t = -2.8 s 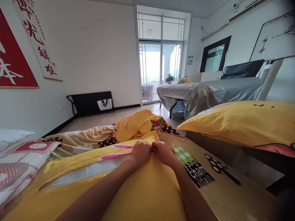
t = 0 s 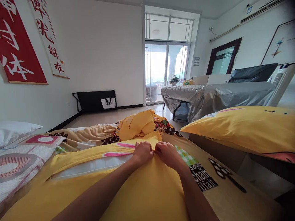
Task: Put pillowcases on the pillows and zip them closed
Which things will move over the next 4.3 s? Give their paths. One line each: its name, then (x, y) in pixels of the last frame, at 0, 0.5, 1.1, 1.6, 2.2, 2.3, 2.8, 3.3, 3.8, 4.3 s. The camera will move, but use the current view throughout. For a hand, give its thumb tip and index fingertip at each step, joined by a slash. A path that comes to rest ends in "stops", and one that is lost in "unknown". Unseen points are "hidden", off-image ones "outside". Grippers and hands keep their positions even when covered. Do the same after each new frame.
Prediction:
left hand: (152, 152)/(152, 153) (147, 150)/(148, 153) (145, 151)/(146, 153) (146, 149)/(147, 153) (147, 152)/(149, 153) (146, 151)/(147, 152) (144, 150)/(144, 152) (143, 149)/(143, 152) (147, 148)/(146, 151) (141, 149)/(141, 154)
right hand: (158, 149)/(156, 153) (157, 149)/(156, 153) (153, 150)/(152, 154) (153, 148)/(151, 148) (151, 150)/(147, 155) (151, 150)/(146, 154) (148, 153)/(146, 155) (150, 151)/(148, 154) stops

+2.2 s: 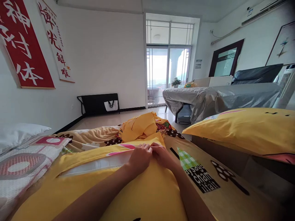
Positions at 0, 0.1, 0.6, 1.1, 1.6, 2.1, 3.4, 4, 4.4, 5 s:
pillow in yellow bunny pillowcase: (123, 183) (123, 183) (123, 184) (122, 185) (123, 184) (123, 185) (121, 186) (122, 187) (120, 187) (108, 195)
left hand: (148, 153)/(151, 154) (148, 151)/(149, 153) (146, 151)/(146, 153) (145, 150)/(145, 153) (149, 149)/(148, 152) (143, 150)/(143, 155) (125, 150)/(124, 156) (113, 153)/(108, 158) (106, 156)/(102, 162) (100, 155)/(100, 160)
right hand: (152, 151)/(148, 156) (152, 151)/(148, 155) (150, 154)/(148, 156) (151, 152)/(150, 155) (151, 150)/(150, 154) (152, 151)/(151, 155) (143, 153)/(143, 156) (143, 153)/(143, 157) (143, 154)/(143, 158) (110, 162)/(108, 162)

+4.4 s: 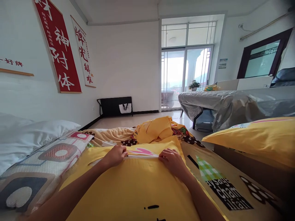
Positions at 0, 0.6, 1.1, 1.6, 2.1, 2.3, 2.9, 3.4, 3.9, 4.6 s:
pillow in yellow bunny pillowcase: (139, 183) (129, 187) (127, 187) (122, 183) (120, 182) (119, 184) (114, 188) (112, 190) stops
left hand: (126, 152)/(123, 157) (122, 151)/(122, 156) (123, 154)/(122, 158) (120, 156)/(118, 161) (108, 158)/(108, 164) (103, 157)/(103, 163) (91, 159)/(91, 166) (87, 161)/(85, 169) (87, 161)/(86, 168) (82, 163)/(81, 170)
right hand: (160, 156)/(159, 160) (131, 158)/(128, 158) (127, 156)/(126, 160) (129, 159)/(126, 161) (129, 159)/(125, 164) (129, 159)/(126, 163) (127, 160)/(126, 165) (114, 163)/(113, 166) (94, 165)/(94, 168) (96, 164)/(94, 167)

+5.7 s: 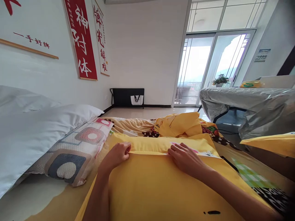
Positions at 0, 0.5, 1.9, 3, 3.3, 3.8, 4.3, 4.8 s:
pillow in yellow bunny pillowcase: (161, 182) (162, 183) (163, 186) (168, 178) (163, 164) (161, 170) (160, 164) (162, 169)
left hand: (125, 154)/(127, 154) (123, 157)/(124, 159) (144, 150)/(139, 144) (115, 146)/(115, 149) (110, 136)/(108, 144) (115, 150)/(111, 156) (106, 177)/(104, 178) (98, 179)/(93, 175)
right hand: (173, 153)/(171, 156) (219, 160)/(212, 159) (181, 150)/(178, 145) (225, 163)/(223, 166) (222, 149)/(221, 154) (212, 160)/(214, 166) (247, 198)/(255, 210) (269, 208)/(270, 214)

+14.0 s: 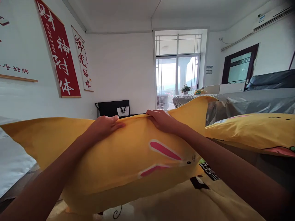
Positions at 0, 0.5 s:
pillow in yellow bunny pillowcase: (131, 155) (134, 168)
left hand: (124, 124)/(114, 127) (134, 142)/(130, 138)
right hand: (148, 116)/(148, 120) (141, 131)/(148, 133)

